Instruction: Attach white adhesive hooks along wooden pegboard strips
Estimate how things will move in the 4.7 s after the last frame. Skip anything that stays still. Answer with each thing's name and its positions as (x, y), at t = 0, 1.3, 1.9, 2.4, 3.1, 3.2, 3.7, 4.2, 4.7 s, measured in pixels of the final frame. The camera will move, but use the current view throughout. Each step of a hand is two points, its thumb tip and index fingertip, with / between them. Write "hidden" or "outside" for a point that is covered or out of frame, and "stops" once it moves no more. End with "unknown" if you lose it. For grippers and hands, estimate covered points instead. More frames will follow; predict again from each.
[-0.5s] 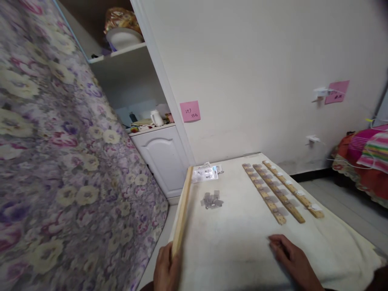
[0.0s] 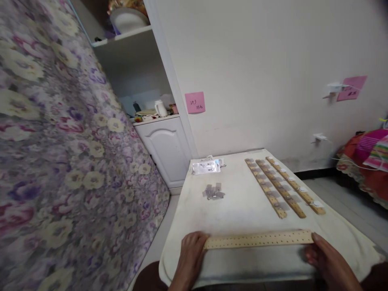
wooden pegboard strip: (258, 240) (240, 239) (237, 242) stops
clear square adhesive hook: hidden hidden (220, 197) (218, 197) (197, 239) (195, 242) (194, 243) (196, 245) (199, 245)
left hand: (207, 250)/(211, 239) (190, 247)/(190, 235) (192, 246)/(190, 235) (187, 240)/(187, 235) (193, 243)/(196, 242) (192, 242)/(196, 249) (192, 240)/(194, 253) (196, 241)/(198, 255) (197, 242)/(200, 254)
right hand: (310, 234)/(304, 239) (307, 240)/(310, 233) (225, 201)/(225, 199) (224, 201)/(223, 202) (203, 237)/(201, 239) (201, 240)/(200, 241) (200, 242)/(198, 240) (200, 243)/(201, 234) (210, 229)/(211, 234)

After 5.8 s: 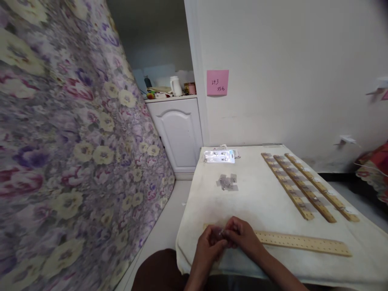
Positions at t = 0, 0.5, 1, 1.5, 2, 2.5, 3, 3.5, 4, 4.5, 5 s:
wooden pegboard strip: (276, 238) (276, 238) (276, 238) (276, 238) (276, 238) (276, 238) (276, 238) (276, 238) (276, 238) (275, 241) (257, 228)
clear square adhesive hook: (221, 233) (222, 233) (215, 227) (210, 228) (209, 228) (209, 228) (208, 229) (207, 228) (201, 197) stops
left hand: (228, 241)/(221, 235) (221, 231)/(220, 243) (203, 229)/(204, 235) (204, 240)/(206, 237) (205, 246)/(208, 235) (203, 251)/(209, 234) (202, 250)/(209, 234) (202, 248)/(208, 235) (200, 242)/(201, 233) (200, 238)/(199, 230) (202, 235)/(202, 227)
right hand: (225, 232)/(228, 233) (222, 227)/(221, 221) (217, 220)/(217, 219) (212, 220)/(212, 220) (213, 220)/(212, 221) (213, 220)/(211, 221) (209, 227)/(211, 221) (208, 227)/(209, 219) (241, 230)/(240, 223) (275, 246)/(274, 242) (256, 230)/(256, 227)

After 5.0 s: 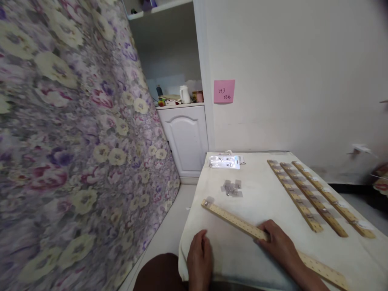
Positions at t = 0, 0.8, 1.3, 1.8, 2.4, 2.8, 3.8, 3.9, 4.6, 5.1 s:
wooden pegboard strip: (262, 236) (247, 232) stops
clear square adhesive hook: hidden (238, 193) (236, 193) (239, 190) (213, 206) (212, 208) (213, 208) stops
left hand: (206, 239)/(206, 231) (218, 224)/(222, 227) (219, 226)/(223, 227) (221, 225)/(226, 222) (212, 226)/(213, 219) (210, 229)/(212, 215) (209, 228)/(212, 214) (209, 228)/(212, 215) (211, 226)/(213, 214) (210, 224)/(211, 217)
right hand: (261, 238)/(261, 235) (245, 200)/(244, 200) (242, 196)/(243, 194) (245, 189)/(245, 191) (218, 202)/(215, 203) (218, 204)/(214, 205) (217, 204)/(213, 205) (216, 206)/(214, 205) (216, 208)/(216, 204) (229, 196)/(228, 199)

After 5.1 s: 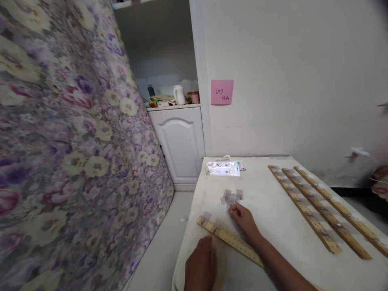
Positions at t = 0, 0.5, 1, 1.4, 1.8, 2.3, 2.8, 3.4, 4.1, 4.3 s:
clear square adhesive hook: (230, 205) (232, 201) (239, 213) (232, 232) stops
left hand: (212, 250)/(212, 240) (216, 253)/(217, 252) (215, 254)/(217, 252) (222, 267)/(227, 258) (225, 267)/(226, 243) (225, 265)/(227, 243) stops
right hand: (232, 211)/(231, 214) (235, 202)/(234, 195) (242, 208)/(244, 213) (234, 228)/(235, 228) (234, 230)/(237, 232) (235, 231)/(238, 233) (236, 232)/(234, 229) (234, 236)/(234, 229) stops

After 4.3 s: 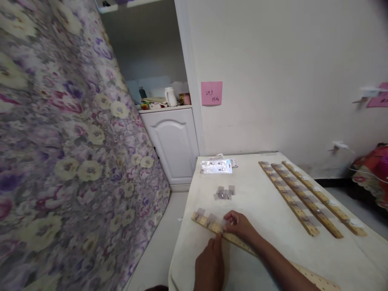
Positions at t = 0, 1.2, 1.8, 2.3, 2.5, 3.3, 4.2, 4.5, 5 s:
clear square adhesive hook: (232, 190) (230, 190) (243, 220) (240, 232) stops
right hand: (226, 230)/(226, 221) (235, 190)/(236, 190) (248, 215)/(248, 214) (242, 229)/(243, 228) (242, 229)/(243, 229) (243, 229)/(244, 228) (241, 235)/(241, 228) (241, 235)/(240, 228) (236, 199)/(235, 197)

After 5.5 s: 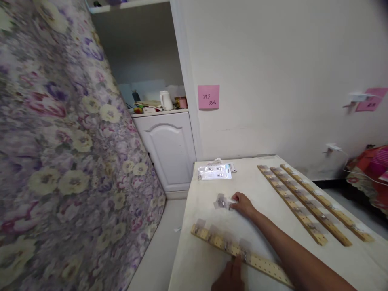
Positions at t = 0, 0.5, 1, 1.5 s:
clear square adhesive hook: (230, 203) (255, 220) (266, 253) (265, 254)
left hand: (237, 285)/(239, 257) (237, 281)/(241, 261) outside/(260, 274) outside/(260, 266)
right hand: (233, 205)/(234, 201) (260, 215)/(262, 218) (265, 247)/(269, 250) (268, 248)/(270, 249)

